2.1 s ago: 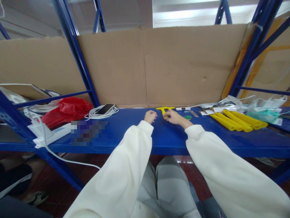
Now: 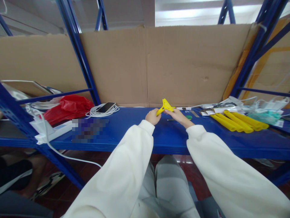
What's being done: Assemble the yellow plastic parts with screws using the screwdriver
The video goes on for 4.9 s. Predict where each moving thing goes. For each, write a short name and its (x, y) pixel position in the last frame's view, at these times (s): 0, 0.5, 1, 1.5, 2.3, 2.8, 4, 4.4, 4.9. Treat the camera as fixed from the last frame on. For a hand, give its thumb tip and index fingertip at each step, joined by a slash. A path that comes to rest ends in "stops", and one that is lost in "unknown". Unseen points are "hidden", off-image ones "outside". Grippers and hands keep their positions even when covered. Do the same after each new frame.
yellow T-shaped scraper handle: (162, 109) (160, 112) (161, 117) (161, 117) (162, 115) (162, 114) (161, 112) (162, 113) (162, 116)
metal scraper blade: (195, 113) (195, 113) (195, 113) (194, 112) (172, 103) (169, 107) (166, 109) (167, 108) (168, 113)
left hand: (160, 114)/(161, 113) (160, 115)/(158, 114) (160, 120)/(159, 118) (161, 120)/(159, 118) (161, 118)/(160, 116) (161, 117)/(160, 115) (160, 116)/(159, 114) (162, 116)/(161, 114) (162, 118)/(166, 113)
right hand: (164, 110)/(162, 111) (173, 108)/(171, 106) (193, 111)/(201, 113) (194, 113)/(199, 113) (177, 107)/(176, 110) (171, 111)/(171, 114) (167, 113)/(170, 117) (168, 114)/(170, 116) (165, 117)/(169, 119)

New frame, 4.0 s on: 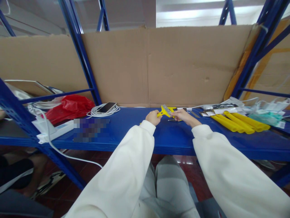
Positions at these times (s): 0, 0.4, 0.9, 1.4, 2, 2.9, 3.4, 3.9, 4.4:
yellow T-shaped scraper handle: (162, 113) (163, 113) (162, 116) stops
metal scraper blade: (167, 110) (168, 109) (168, 114) (169, 116) (169, 116) (169, 117) (169, 117) hidden hidden
small yellow clamp plate: (177, 115) (177, 115) (177, 115) (177, 115) (176, 114) (179, 111) (178, 110) (167, 113) (167, 115)
left hand: (161, 117)/(160, 114) (162, 117)/(162, 115) (162, 118)/(167, 113) (163, 119)/(167, 115) (163, 120)/(167, 116) (164, 121)/(167, 116) (163, 121)/(167, 114) (164, 121)/(165, 110) (164, 121)/(164, 109)
right hand: (168, 114)/(171, 117) (169, 114)/(171, 116) (165, 117)/(170, 119) (182, 111)/(179, 111) (177, 115)/(178, 117) (182, 111)/(182, 111) (177, 108)/(176, 108) (164, 112)/(169, 114) (163, 114)/(170, 116)

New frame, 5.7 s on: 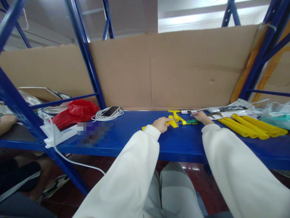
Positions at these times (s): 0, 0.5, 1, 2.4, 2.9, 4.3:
yellow T-shaped scraper handle: (169, 123) (169, 124) (170, 124) (170, 124) (168, 120) (168, 116)
small yellow clamp plate: (173, 121) (173, 122) (174, 123) (174, 122) (172, 118) (171, 114)
left hand: (168, 124)/(172, 119) (169, 125)/(173, 119) (169, 126)/(173, 121) (169, 126)/(173, 122) (168, 122)/(171, 117) (167, 118)/(170, 112)
right hand: (194, 117)/(190, 115) (193, 117)/(191, 119) (186, 111)/(185, 113) (172, 117)/(171, 114) (170, 115)/(171, 112) (197, 117)/(194, 115)

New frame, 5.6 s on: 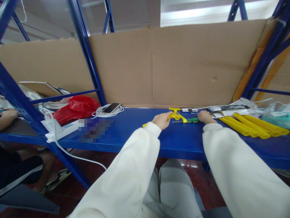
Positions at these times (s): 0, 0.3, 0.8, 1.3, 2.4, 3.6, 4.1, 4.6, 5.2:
yellow T-shaped scraper handle: (170, 116) (170, 116) (167, 109) (167, 109) (165, 112) (161, 113) stops
small yellow clamp plate: (174, 114) (175, 114) (169, 105) (169, 105) (168, 107) (163, 109) stops
green and yellow screwdriver: (188, 120) (188, 120) (188, 120) (188, 120) (188, 120) (188, 120) (184, 118) (181, 117) (181, 117)
left hand: (169, 119)/(173, 113) (169, 118)/(173, 112) (170, 110)/(172, 112) (171, 111)/(171, 112) (169, 112)/(169, 112) (164, 115)/(165, 114) (162, 115)/(163, 115) (164, 115)/(165, 116) (165, 115)/(165, 116)
right hand: (197, 115)/(197, 114) (194, 111)/(192, 110) (175, 108)/(173, 110) (173, 109)/(172, 111) (170, 109)/(170, 102) (190, 124)/(188, 120) (185, 121)/(184, 121) (183, 120)/(182, 119) (183, 120)/(181, 118)

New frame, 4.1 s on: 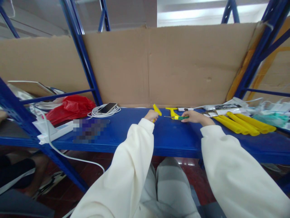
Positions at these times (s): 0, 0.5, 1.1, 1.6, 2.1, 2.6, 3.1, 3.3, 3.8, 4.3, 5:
green and yellow screwdriver: (179, 117) (177, 117) (177, 117) (174, 112) (173, 112) (174, 112) (173, 110) stops
right hand: (181, 121)/(180, 120) (179, 120)/(178, 118) (179, 120)/(177, 118) (176, 111)/(178, 108) (175, 103)/(179, 109) (181, 100)/(180, 110) (179, 105)/(178, 108) (179, 103)/(178, 106) (176, 103)/(178, 107) (180, 101)/(178, 106) (179, 103)/(179, 106)

